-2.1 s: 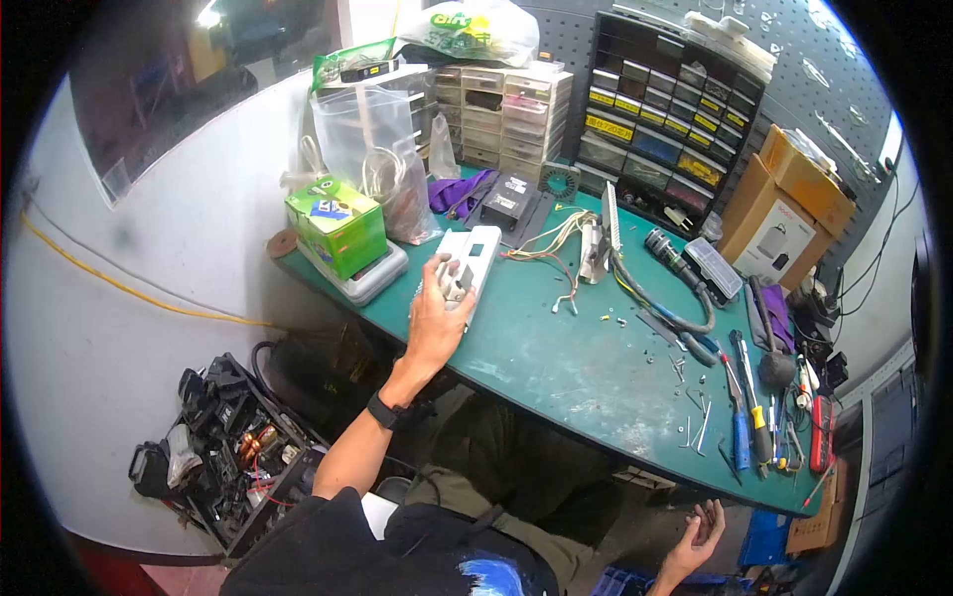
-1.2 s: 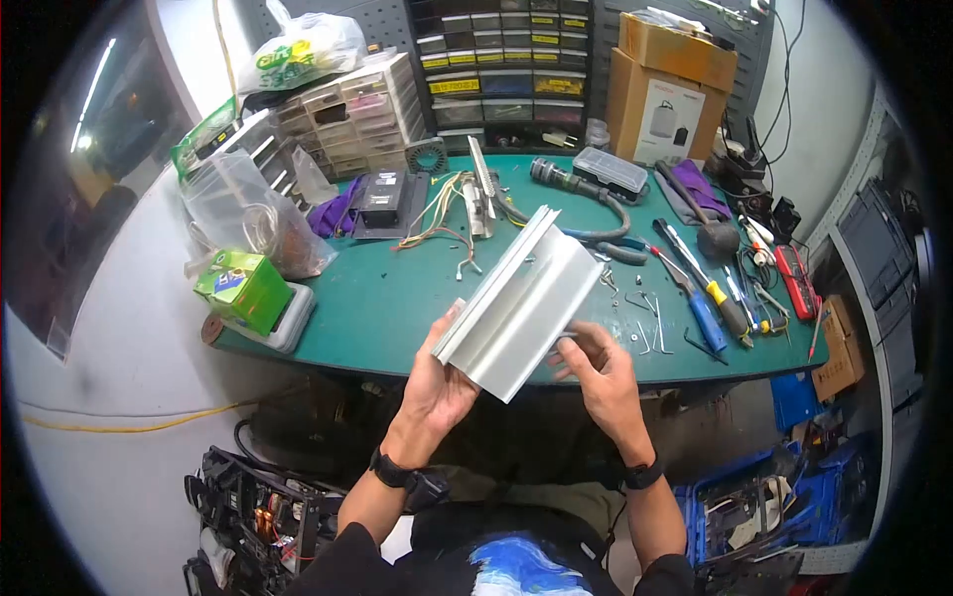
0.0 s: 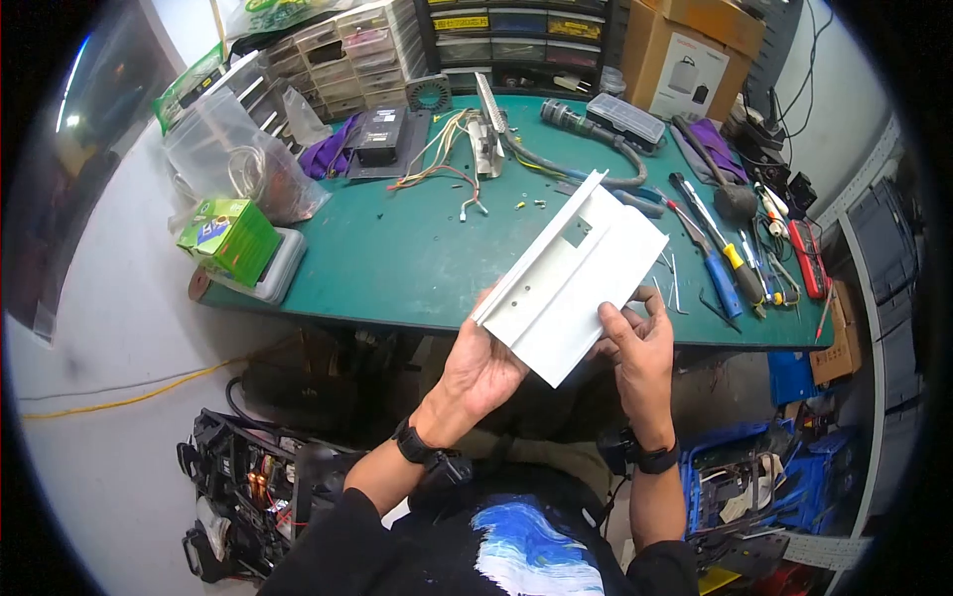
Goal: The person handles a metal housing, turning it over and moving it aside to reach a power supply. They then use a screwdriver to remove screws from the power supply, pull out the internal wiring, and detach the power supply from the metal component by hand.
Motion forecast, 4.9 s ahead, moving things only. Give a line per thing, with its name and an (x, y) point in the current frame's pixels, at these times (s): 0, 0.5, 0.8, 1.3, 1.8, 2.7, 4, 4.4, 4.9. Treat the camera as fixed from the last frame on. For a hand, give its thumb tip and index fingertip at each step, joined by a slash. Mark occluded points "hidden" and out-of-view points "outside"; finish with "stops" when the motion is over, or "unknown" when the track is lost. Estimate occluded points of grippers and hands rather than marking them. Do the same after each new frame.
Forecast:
silver metal housing with square cutout and clip: (570, 279) (574, 288) (573, 292) (574, 293) (576, 293) (621, 277) (594, 342) (604, 335) (595, 390)
left hand: (494, 284)/(535, 279) (506, 288)/(549, 287) (505, 292)/(545, 289) (507, 298)/(547, 289) (506, 292)/(537, 280) (507, 275)/(560, 268) (540, 319)/(542, 291) (570, 350)/(543, 272) (540, 401)/(541, 327)
right hand: (606, 304)/(612, 291) (623, 292)/(611, 287) (627, 293)/(617, 296) (631, 294)/(616, 295) (631, 286)/(606, 283) (630, 313)/(634, 299) (633, 338)/(621, 324) (625, 349)/(626, 336) (606, 418)/(601, 394)

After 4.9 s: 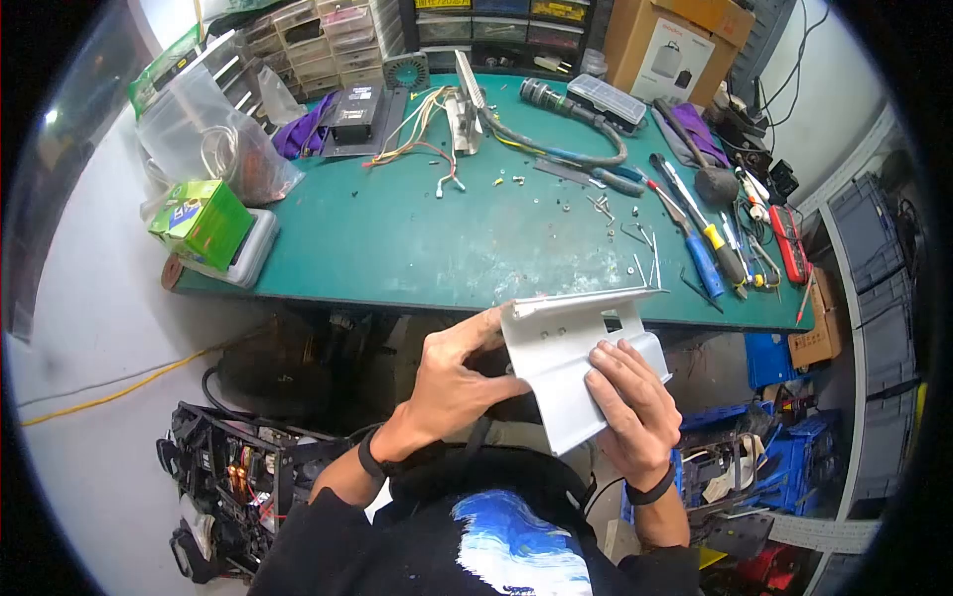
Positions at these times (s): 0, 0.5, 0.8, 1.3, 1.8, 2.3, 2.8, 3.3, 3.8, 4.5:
silver metal housing with square cutout and clip: (581, 367) (573, 356) (573, 360) (568, 378) (571, 380) (622, 345) (608, 358) (600, 362) (597, 369) (696, 419)
left hand: (523, 379)/(523, 302) (524, 370)/(523, 317) (524, 372)/(520, 325) (521, 383)/(518, 335) (525, 393)/(524, 333) (574, 360)/(570, 312) (595, 348)/(586, 313) (589, 342)/(585, 308) (578, 333)/(577, 305) (549, 301)/(559, 275)
right hand: (593, 396)/(588, 370) (577, 411)/(564, 369) (571, 410)/(555, 370) (556, 424)/(540, 393) (566, 423)/(553, 394) (643, 349)/(644, 338) (637, 348)/(629, 334) (631, 348)/(618, 335) (626, 350)/(612, 339) (720, 410)/(709, 399)

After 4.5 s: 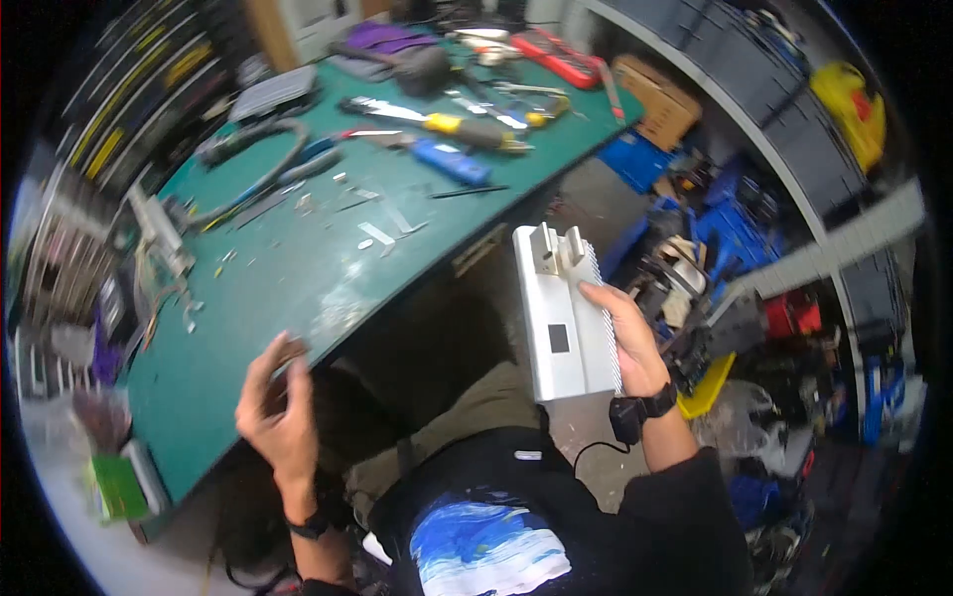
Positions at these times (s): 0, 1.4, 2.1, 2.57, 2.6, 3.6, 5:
silver metal housing with square cutout and clip: (566, 313) (661, 376) (639, 325) stops
thin flat dark gray strip: (261, 207) (261, 207) (261, 207) (261, 207) (261, 207) (261, 207) (282, 202)
left hand: (296, 362)/(282, 334) (272, 341)/(273, 313) (279, 343)/(282, 314) (278, 344)/(282, 314) (278, 345)/(282, 314) (226, 409)/(212, 389) (191, 417)/(179, 401)
right hand: (585, 285)/(566, 281) (685, 373)/(681, 371) (657, 342)/(641, 347) (651, 350)/(641, 354) (651, 351)/(639, 356) (534, 204)/(529, 187) (267, 204)/(268, 195)

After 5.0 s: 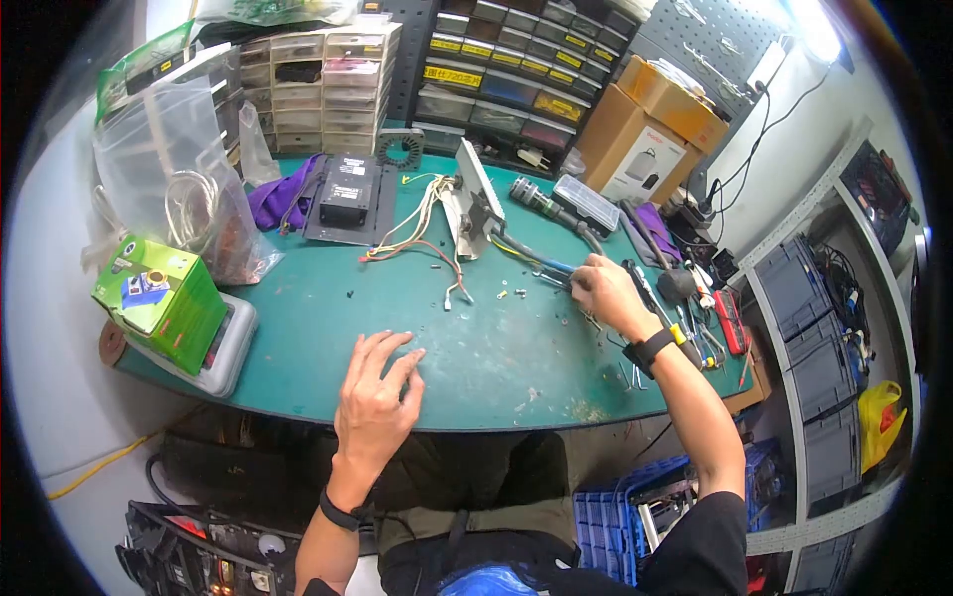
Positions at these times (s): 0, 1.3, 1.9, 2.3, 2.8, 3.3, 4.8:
silver metal housing with thick cable and wires: (471, 204) (471, 204) (471, 204) (471, 204) (471, 204) (471, 204) (523, 147)
left hand: (410, 374)/(420, 354) (385, 354)/(390, 335) (409, 370)/(423, 351) (411, 369)/(423, 350) (414, 372)/(417, 354) stops
right hand: (575, 290)/(577, 284) (664, 533)/(659, 535) (673, 516)/(673, 514) (730, 413)/(733, 404) (623, 322)/(619, 299) (514, 264)/(518, 240) (545, 161)/(542, 176)

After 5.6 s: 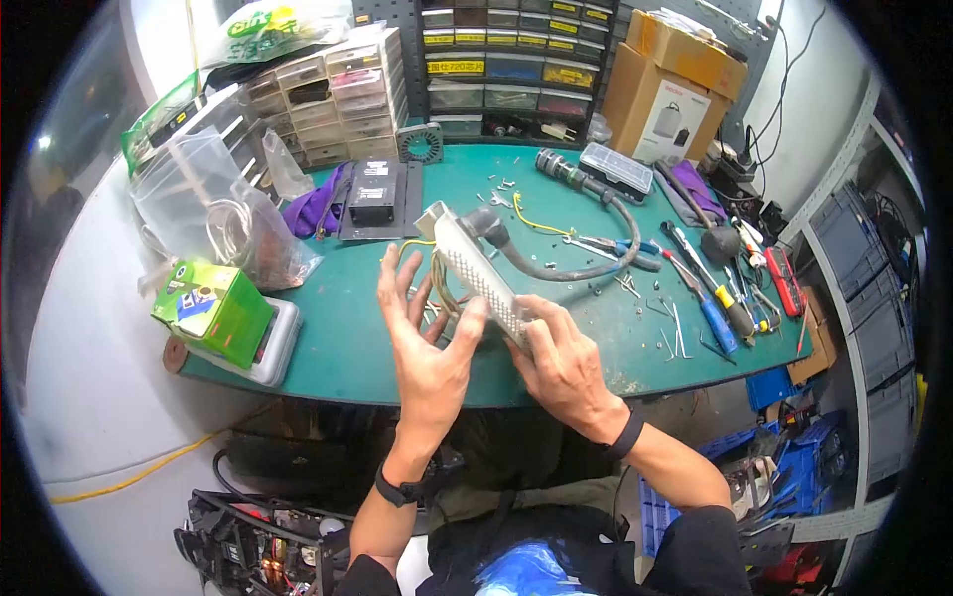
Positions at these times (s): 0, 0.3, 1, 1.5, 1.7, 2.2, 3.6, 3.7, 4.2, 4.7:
silver metal housing with thick cable and wires: (474, 271) (468, 299) (473, 320) (464, 323) (476, 305) (487, 291) (496, 247) (498, 245) (515, 235) (510, 230)
left hand: (482, 307)/(397, 251) (507, 301)/(424, 225) (498, 317)/(423, 233) (493, 333)/(408, 250) (520, 351)/(410, 239) (460, 299)/(436, 249) (479, 316)/(431, 272) (488, 308)/(445, 273) (440, 290)/(440, 274) (470, 302)/(441, 262)
right hand: (519, 346)/(528, 323) (524, 362)/(530, 338) (481, 278)/(472, 237) (480, 304)/(474, 260) (501, 281)/(495, 251) (512, 319)/(522, 241) (523, 246)/(527, 237) (527, 243)/(530, 235) (535, 230)/(525, 221) (528, 224)/(526, 218)

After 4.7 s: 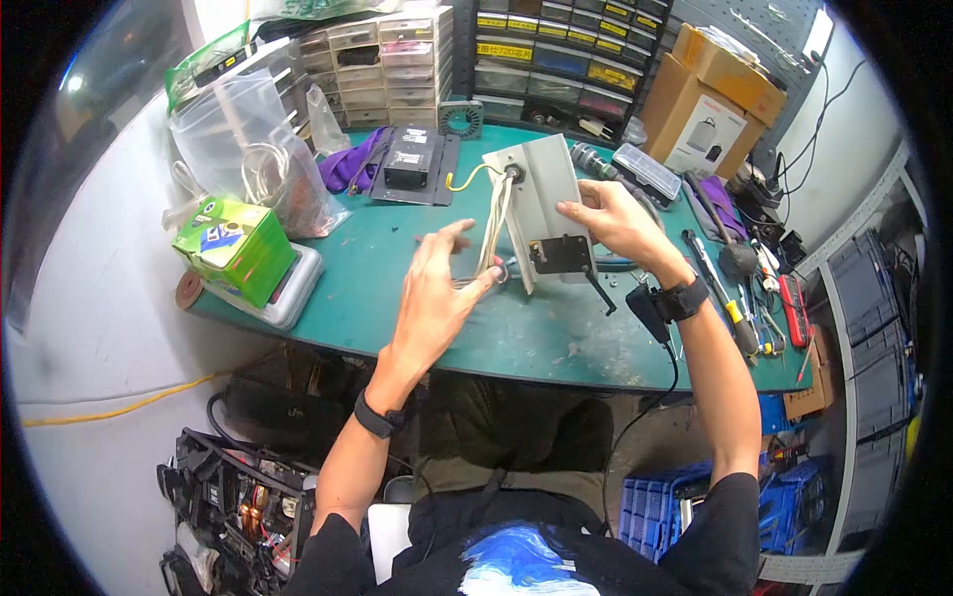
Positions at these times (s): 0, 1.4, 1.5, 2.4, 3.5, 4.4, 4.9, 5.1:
silver metal housing with thick cable and wires: (539, 209) (542, 258) (541, 267) (531, 267) (487, 310) (501, 297) (514, 287) (515, 285)
left hand: (493, 269)/(470, 228) (577, 337)/(571, 321) (568, 333)/(562, 316) (567, 312)/(564, 293) (468, 342)/(465, 320) (492, 320)/(481, 301) (516, 298)/(499, 278) (519, 291)/(505, 268)
right hand: (558, 205)/(556, 201) (541, 236)/(558, 238) (532, 232)/(551, 234) (605, 307)/(581, 290) (523, 406)/(519, 376) (665, 389)/(672, 368) (743, 387)/(750, 374) (740, 375)/(747, 363)

